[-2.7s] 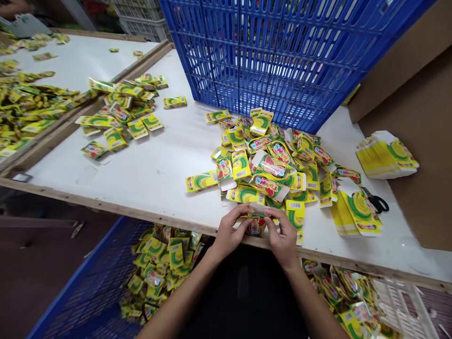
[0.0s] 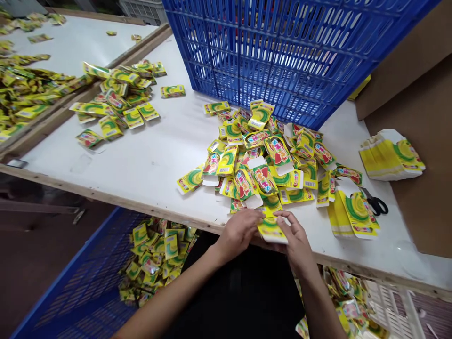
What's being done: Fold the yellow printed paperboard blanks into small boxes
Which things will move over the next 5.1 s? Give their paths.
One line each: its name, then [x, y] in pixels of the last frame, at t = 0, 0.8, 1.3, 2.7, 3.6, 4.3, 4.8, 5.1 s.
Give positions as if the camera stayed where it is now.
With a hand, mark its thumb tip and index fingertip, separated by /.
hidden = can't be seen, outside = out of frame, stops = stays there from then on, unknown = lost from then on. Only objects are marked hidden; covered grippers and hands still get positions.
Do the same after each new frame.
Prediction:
yellow printed paperboard box: [271, 227] [258, 221] [259, 222] [221, 224] hidden hidden hidden hidden
yellow printed paperboard box: [263, 179] [263, 179] [263, 179] [262, 182] [253, 218] [250, 221] [249, 221] [196, 222]
left hand: [258, 229]/[265, 221] [253, 221]/[260, 210] [256, 217]/[259, 213] [212, 215]/[221, 212] [249, 226]/[251, 203] [251, 217]/[254, 212] [251, 216]/[256, 213] [193, 211]/[198, 206]
right hand: [278, 217]/[274, 216] [267, 220]/[262, 213] [265, 218]/[263, 214] [275, 206]/[277, 195] [266, 221]/[268, 208] [257, 220]/[256, 213] [260, 220]/[257, 217] [255, 200]/[259, 196]

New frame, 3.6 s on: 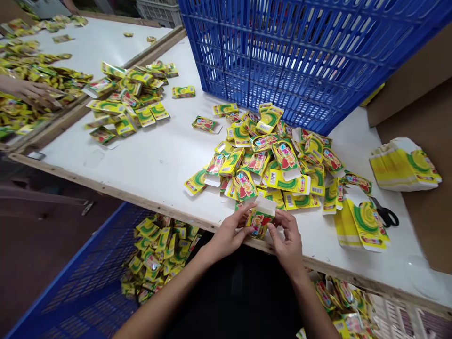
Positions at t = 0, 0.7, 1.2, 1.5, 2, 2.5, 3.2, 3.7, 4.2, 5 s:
yellow printed paperboard box: [259, 220] [257, 221] [254, 222] [202, 221] hidden hidden hidden hidden hidden hidden
yellow printed paperboard box: [274, 198] [274, 198] [274, 198] [272, 201] [251, 220] [249, 220] [250, 224] [199, 225] hidden hidden
yellow printed paperboard box: [245, 186] [245, 186] [245, 186] [245, 186] [245, 186] [245, 186] [245, 186] [246, 195] [253, 209] [260, 226]
left hand: [254, 229]/[257, 205] [257, 219]/[260, 214] [257, 218]/[262, 216] [199, 209]/[205, 205] [250, 226]/[251, 210] [246, 215]/[248, 206] [251, 217]/[255, 216] [198, 215]/[204, 210] [243, 214]/[238, 202] [259, 220]/[260, 198]
right hand: [271, 224]/[274, 211] [262, 223]/[261, 216] [265, 223]/[263, 220] [261, 202]/[265, 198] [256, 210]/[255, 207] [262, 219]/[260, 213] [261, 221]/[258, 218] [255, 210]/[259, 193] [267, 212]/[265, 205] [271, 221]/[278, 205]

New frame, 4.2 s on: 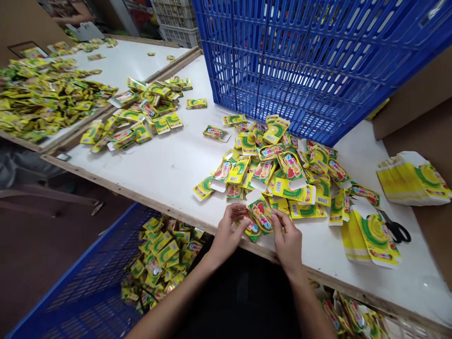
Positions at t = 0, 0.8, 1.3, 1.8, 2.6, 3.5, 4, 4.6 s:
yellow printed paperboard box: [261, 215] [266, 231] [264, 234] [264, 234] hidden hidden hidden hidden
yellow printed paperboard box: [279, 204] [279, 204] [279, 204] [279, 204] [279, 204] [279, 204] [279, 204] [282, 213]
left hand: [250, 220]/[246, 207] [266, 226]/[267, 205] [266, 225]/[269, 221] [264, 226]/[267, 225] [250, 223]/[243, 207] [255, 223]/[258, 217] [256, 219]/[260, 218] [199, 215]/[199, 202]
right hand: [273, 220]/[271, 212] [278, 229]/[284, 213] [273, 228]/[272, 222] [276, 229]/[272, 226] [259, 225]/[264, 217] [263, 224]/[259, 217] [264, 223]/[261, 221] [280, 226]/[280, 217]

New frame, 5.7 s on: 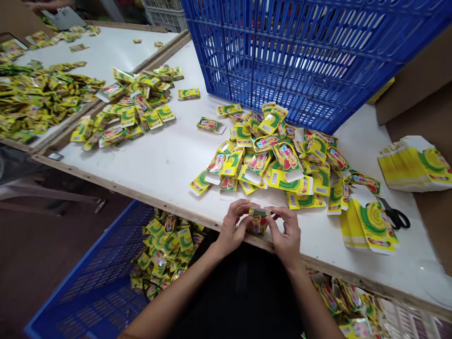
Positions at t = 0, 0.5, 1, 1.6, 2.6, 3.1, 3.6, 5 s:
yellow printed paperboard box: [257, 220] [260, 224] [247, 223] hidden hidden hidden hidden hidden
yellow printed paperboard box: [290, 183] [290, 183] [290, 183] [269, 200] [258, 221] [259, 222] [258, 222] hidden
yellow printed paperboard box: [287, 159] [287, 159] [287, 159] [287, 159] [287, 159] [287, 159] [287, 159] [266, 222]
left hand: [252, 216]/[255, 203] [261, 217]/[263, 213] [241, 213]/[248, 211] [264, 228]/[263, 207] [258, 215]/[257, 197] [262, 214]/[266, 209] [261, 217]/[267, 214] [263, 218]/[265, 213]
right hand: [271, 218]/[270, 210] [267, 220]/[267, 214] [282, 215]/[286, 204] [271, 219]/[268, 220] [269, 216]/[266, 209] [268, 215]/[265, 209] [267, 221]/[265, 218] [279, 222]/[281, 214]

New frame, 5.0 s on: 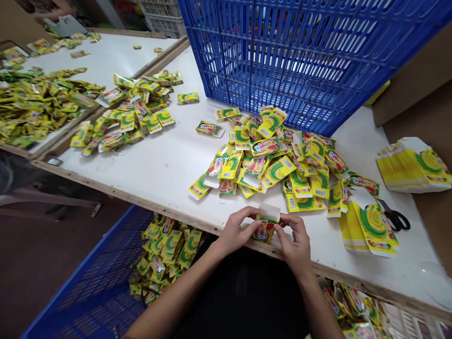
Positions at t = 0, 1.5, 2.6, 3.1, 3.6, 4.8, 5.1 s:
yellow printed paperboard box: [254, 170] [254, 170] [250, 219] [250, 225] [250, 225] [186, 220] hidden
yellow printed paperboard box: hidden hidden [253, 186] [253, 186] [253, 186] [253, 186] [255, 196]
left hand: [262, 222]/[265, 217] [251, 219]/[258, 217] [246, 218]/[242, 203] [247, 218]/[253, 212] [247, 220]/[248, 209] [188, 212]/[191, 204] [232, 220]/[229, 202]
right hand: [278, 226]/[280, 218] [275, 217]/[271, 215] [267, 219]/[267, 210] [263, 219]/[257, 214] [259, 223]/[256, 216] [272, 204]/[272, 194] [269, 201]/[265, 202]

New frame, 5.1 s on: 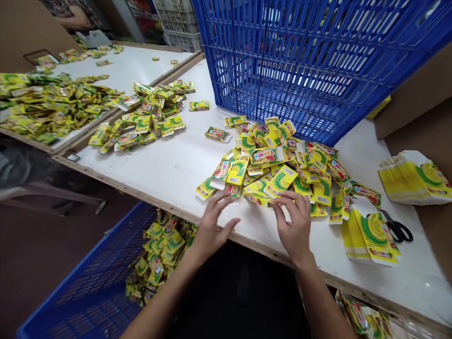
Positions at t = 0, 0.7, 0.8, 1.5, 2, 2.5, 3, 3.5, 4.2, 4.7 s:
yellow printed paperboard box: [260, 197] [264, 228] [265, 226] [264, 228] [263, 229] [208, 221] hidden hidden hidden hidden
yellow printed paperboard box: [281, 181] [281, 181] [281, 181] [281, 181] [281, 181] [283, 183] [261, 216] [255, 217] stops
left hand: [237, 218]/[236, 201] [262, 220]/[266, 213] [262, 219]/[264, 209] [266, 217]/[269, 217] [265, 225]/[267, 219] [210, 214]/[214, 213] [259, 224]/[257, 205] [251, 215]/[253, 209] [254, 212]/[256, 212] [253, 217]/[258, 216]
right hand: [273, 203]/[269, 203] [275, 221]/[269, 214] [276, 222]/[273, 213] [275, 221]/[273, 219] [273, 225]/[271, 224] [287, 205]/[277, 188] [274, 208]/[271, 206] [265, 218]/[261, 217] [262, 216]/[260, 214] [261, 222]/[260, 221]

